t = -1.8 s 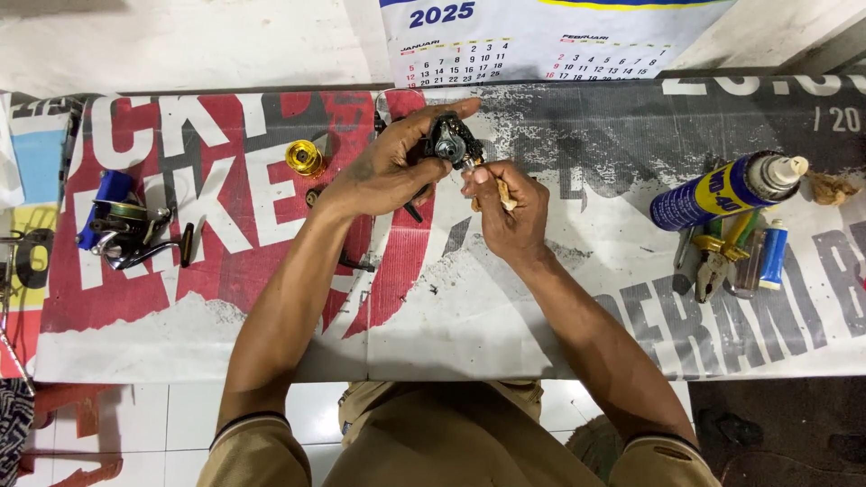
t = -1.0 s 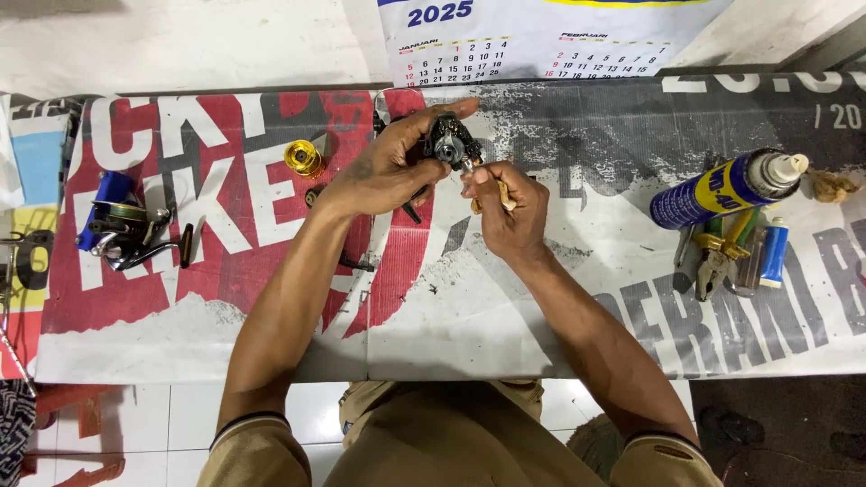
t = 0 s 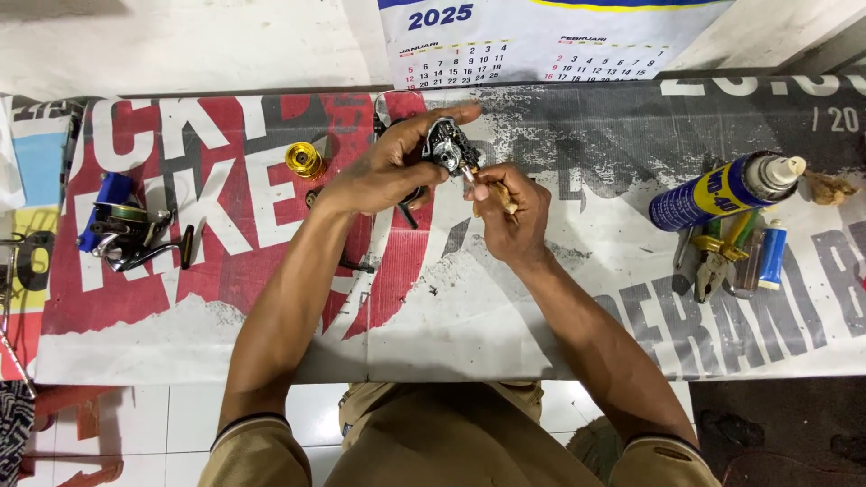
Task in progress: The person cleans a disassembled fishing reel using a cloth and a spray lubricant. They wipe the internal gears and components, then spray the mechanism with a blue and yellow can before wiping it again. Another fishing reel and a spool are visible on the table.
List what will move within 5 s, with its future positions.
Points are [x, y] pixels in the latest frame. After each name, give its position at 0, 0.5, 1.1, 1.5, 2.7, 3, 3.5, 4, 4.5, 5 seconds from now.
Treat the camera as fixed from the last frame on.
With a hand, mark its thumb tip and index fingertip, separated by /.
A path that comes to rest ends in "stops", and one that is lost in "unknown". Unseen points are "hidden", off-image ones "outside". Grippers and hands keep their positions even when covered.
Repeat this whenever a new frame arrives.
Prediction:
black disassembled fishing reel body: [447, 147] [440, 147] [446, 148] [445, 147] [437, 134] [439, 132] [441, 134] [436, 131] [470, 130] [497, 140]
crumpled stained tan cloth: [506, 200] [509, 196] [502, 196] [505, 195] [526, 152] [524, 145] [518, 153] [603, 155] [835, 233] [857, 239]
left hand: [442, 172]/[472, 109] [411, 156]/[454, 112] [427, 153]/[468, 104] [419, 149]/[460, 107] [400, 102]/[463, 112] [402, 101]/[462, 115] [409, 97]/[455, 124] [427, 146]/[445, 118] [465, 146]/[500, 103] [488, 147]/[526, 116]
right hand: [480, 183]/[474, 189] [489, 183]/[477, 182] [472, 179]/[471, 188] [480, 176]/[471, 190] [533, 154]/[539, 123] [524, 148]/[537, 126] [518, 148]/[522, 128] [591, 149]/[601, 126] [742, 208]/outside outside

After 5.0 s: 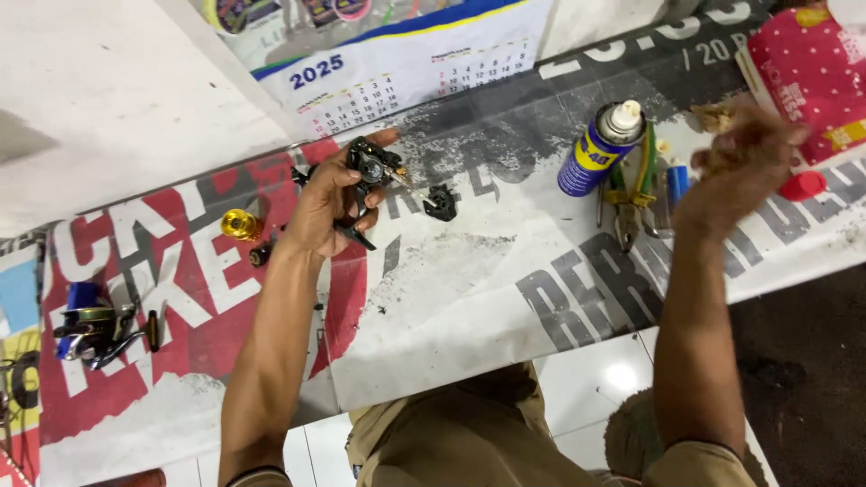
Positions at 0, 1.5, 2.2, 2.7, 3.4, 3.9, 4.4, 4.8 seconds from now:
black disassembled fishing reel body: [371, 165] [340, 181] [341, 181] [337, 163] [317, 131] [323, 133] stops
crumpled stained tan cloth: [724, 157] [658, 134] hidden hidden hidden hidden hidden hidden
blue and yellow WD-40 spray can: [598, 149] [598, 149] [624, 163] [491, 228] [390, 198] [388, 200] [389, 193] [385, 194]
left hand: [360, 173]/[393, 138] [329, 193]/[363, 152] [334, 196]/[359, 154] [332, 187]/[345, 139] [325, 149]/[320, 106] [328, 149]/[329, 110] [335, 151]/[336, 113] [333, 152]/[336, 120]
right hand: [796, 137]/[736, 112] [651, 126]/[677, 93] [629, 172]/[701, 123] [496, 217]/[526, 122] [364, 192]/[377, 148] [360, 190]/[367, 148] stops

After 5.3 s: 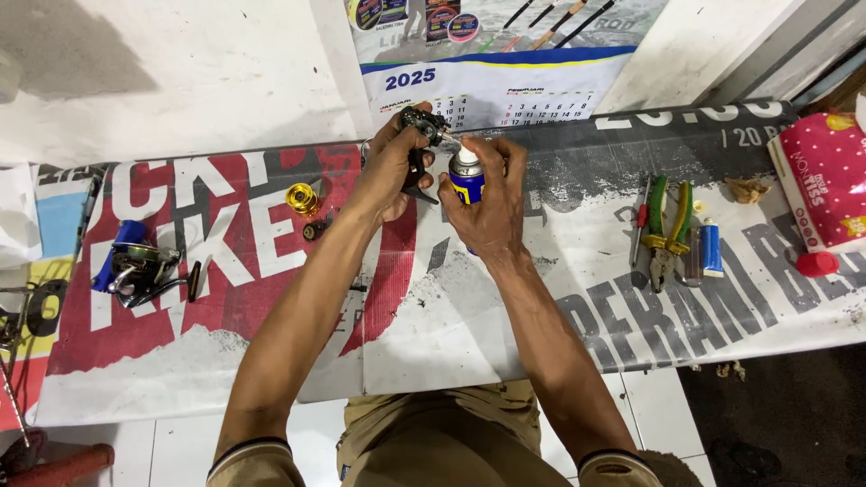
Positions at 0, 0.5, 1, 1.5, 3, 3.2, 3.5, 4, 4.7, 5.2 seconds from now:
black disassembled fishing reel body: [424, 127] [423, 131] [419, 147] [439, 181] [412, 191] [405, 184] [402, 193] [414, 194] stops
crumpled stained tan cloth: hidden hidden hidden hidden [739, 208] [678, 211] [594, 215] [467, 222] stops
blue and yellow WD-40 spray can: [467, 188] [490, 200] [728, 225] [772, 173] [668, 215] stops
left hand: [426, 141]/[432, 110] [424, 142]/[433, 122] [414, 152]/[431, 130] [436, 185]/[454, 164] [407, 198]/[429, 177] [402, 195]/[423, 175] [398, 197]/[418, 175] [410, 207]/[424, 176] [413, 211]/[420, 173] [413, 209]/[420, 169]
right hand: [447, 173]/[466, 137] [463, 184]/[495, 149] [756, 202]/[854, 193] [785, 140]/[859, 137] [750, 216]/[763, 181] unknown

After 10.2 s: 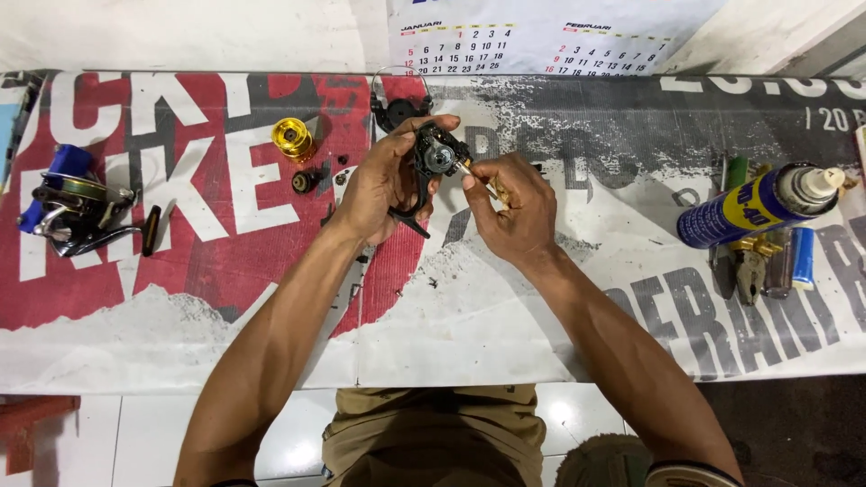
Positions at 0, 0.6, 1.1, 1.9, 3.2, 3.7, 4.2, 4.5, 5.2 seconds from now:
black disassembled fishing reel body: [436, 154] [437, 155] [439, 155] [439, 157] [438, 155] [431, 148] [431, 149] [430, 150] [407, 128]
crumpled stained tan cloth: [501, 195] [498, 191] [496, 190] [503, 204] [501, 199] [504, 183] [464, 175] [455, 177] [450, 197]
left hand: [410, 140]/[452, 120] [413, 139]/[454, 114] [414, 140]/[453, 117] [417, 140]/[456, 118] [414, 141]/[452, 118] [407, 139]/[441, 114] [409, 141]/[441, 112] [404, 131]/[441, 115] [378, 117]/[418, 95]
right hand: [470, 176]/[472, 178] [472, 175]/[471, 180] [470, 176]/[472, 183] [475, 171]/[470, 181] [484, 174]/[475, 174] [488, 171]/[494, 152] [458, 180]/[457, 168] [459, 174]/[454, 173] [445, 204]/[446, 183]

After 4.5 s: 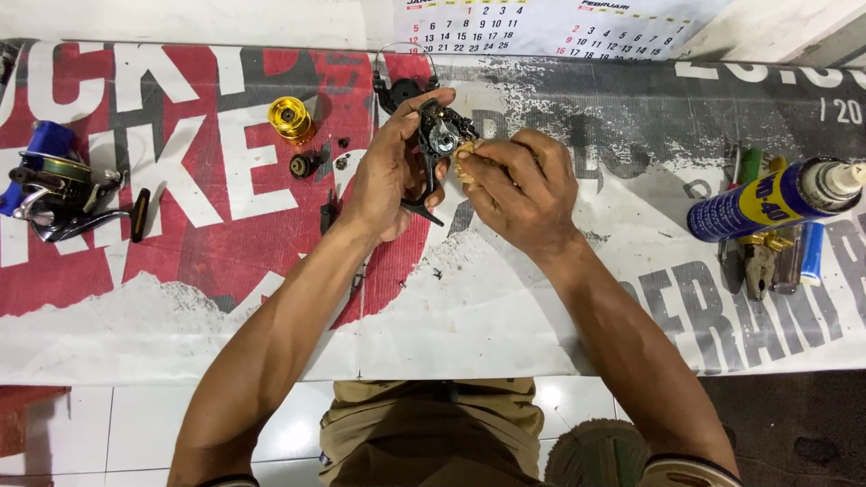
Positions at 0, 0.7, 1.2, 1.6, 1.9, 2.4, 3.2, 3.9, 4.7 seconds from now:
black disassembled fishing reel body: [441, 134] [416, 110] [449, 133] [454, 136] [451, 135] [439, 127] [463, 139] [450, 138] [435, 132]
crumpled stained tan cloth: [467, 164] [459, 185] [469, 174] [469, 175] [466, 178] [466, 166] [471, 178] [467, 173] [457, 188]
left hand: [414, 112]/[453, 96] [387, 96]/[428, 74] [423, 122]/[454, 86] [432, 122]/[460, 78] [424, 122]/[450, 78] [415, 116]/[443, 74] [442, 126]/[467, 71] [426, 126]/[455, 82] [411, 121]/[448, 91]
right hand: [471, 160]/[466, 159] [454, 191]/[456, 170] [469, 162]/[488, 140] [474, 162]/[483, 153] [470, 161]/[474, 155] [480, 154]/[485, 137] [477, 164]/[481, 151] [474, 159]/[479, 154] [454, 187]/[465, 169]

